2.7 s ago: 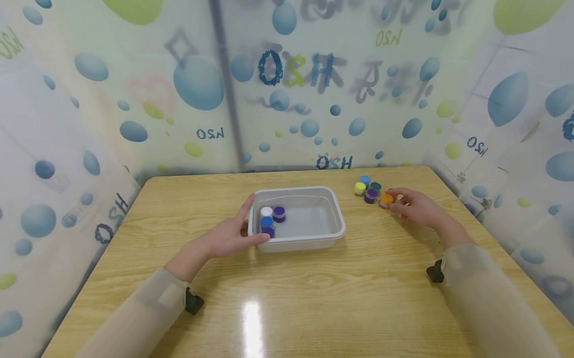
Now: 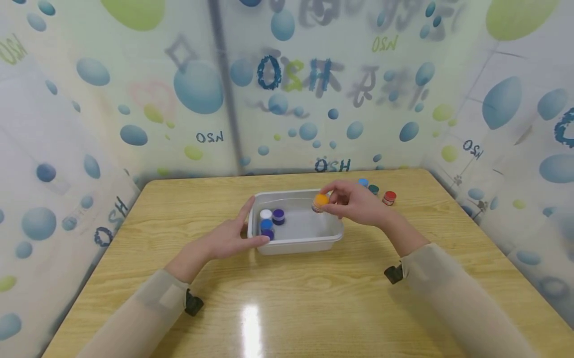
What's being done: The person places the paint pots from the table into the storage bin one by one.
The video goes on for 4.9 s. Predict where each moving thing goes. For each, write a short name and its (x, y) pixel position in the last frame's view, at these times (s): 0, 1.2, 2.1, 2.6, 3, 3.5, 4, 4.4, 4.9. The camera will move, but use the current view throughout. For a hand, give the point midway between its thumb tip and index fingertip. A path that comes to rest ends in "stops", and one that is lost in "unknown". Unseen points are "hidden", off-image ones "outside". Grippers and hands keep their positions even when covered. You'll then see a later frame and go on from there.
orange paint pot: (320, 202) (278, 217) (280, 223) stops
right hand: (317, 204) (272, 218) (275, 224) (275, 225) (274, 225) (273, 216) (291, 209) (320, 211) (357, 217)

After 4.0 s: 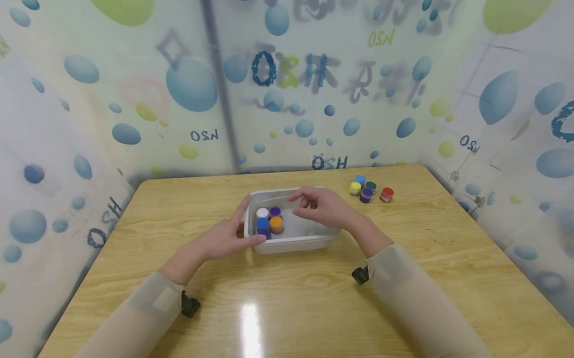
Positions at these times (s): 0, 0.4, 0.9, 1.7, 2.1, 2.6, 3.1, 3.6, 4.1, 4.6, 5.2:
red paint pot: (387, 195) (387, 195) (387, 195) (387, 195) (387, 195) (386, 194) (386, 198) (384, 199) (357, 198) (325, 206) (292, 215)
right hand: (288, 208) (316, 209) (354, 215) (389, 203) (386, 195) (384, 193) (383, 198) (381, 198) (356, 198) (324, 207) (290, 217)

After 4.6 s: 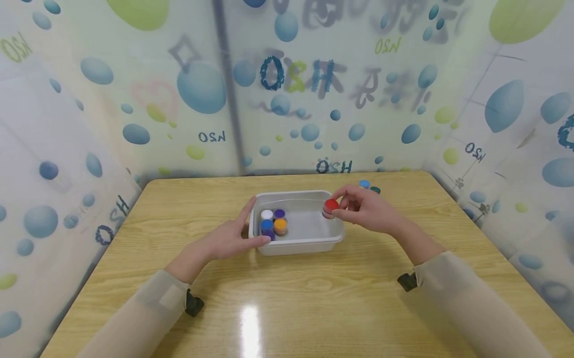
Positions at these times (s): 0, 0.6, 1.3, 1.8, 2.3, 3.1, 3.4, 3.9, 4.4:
red paint pot: (330, 208) (298, 217) (283, 225) (284, 231) (284, 233) stops
right hand: (329, 210) (295, 219) (279, 226) (279, 232) (279, 233) (281, 233) (282, 227) (312, 210) (344, 212)

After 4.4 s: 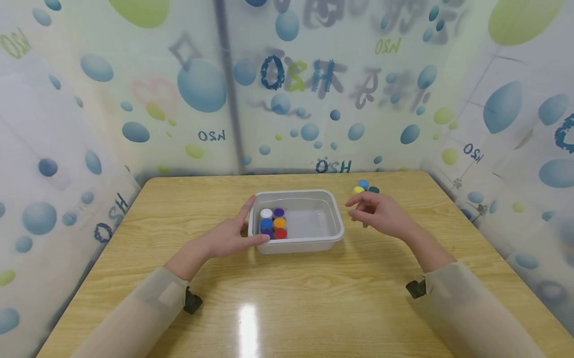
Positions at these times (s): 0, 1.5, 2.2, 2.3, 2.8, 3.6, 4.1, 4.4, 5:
purple paint pot: (369, 199) (369, 199) (368, 199) (369, 199) (370, 202) (371, 210) (358, 200) (341, 200) (308, 201)
right hand: (343, 212) (369, 203) (364, 199) (365, 198) (366, 202) (366, 212) (355, 201) (339, 201) (306, 203)

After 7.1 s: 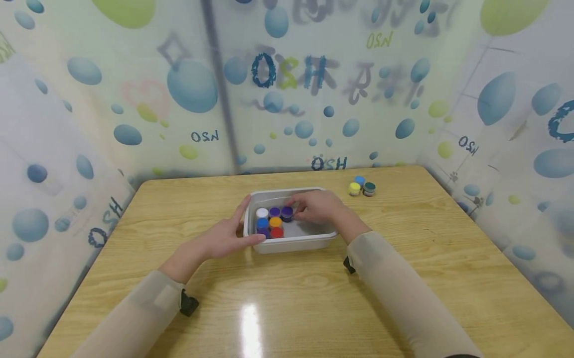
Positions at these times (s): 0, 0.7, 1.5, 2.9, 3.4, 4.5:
dark green paint pot: (369, 189) (369, 189) (369, 189) (369, 189) (367, 190) (351, 194)
right hand: (285, 213) (286, 210) (319, 198) (369, 188) (365, 188) (349, 195)

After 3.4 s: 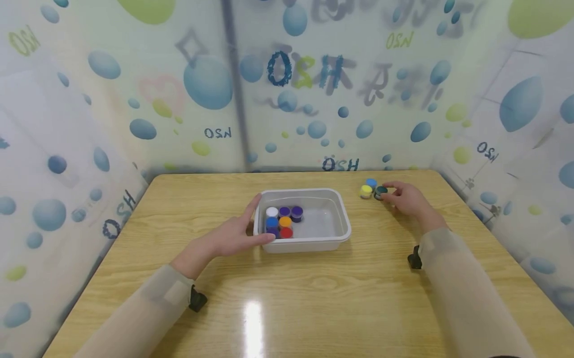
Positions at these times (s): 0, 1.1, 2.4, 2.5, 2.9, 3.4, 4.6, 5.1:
dark green paint pot: (380, 193) (365, 197) (300, 208) (299, 210) (300, 217) (300, 220) stops
right hand: (377, 191) (362, 197) (297, 209) (296, 211) (295, 217) (294, 220) (298, 207) (337, 191)

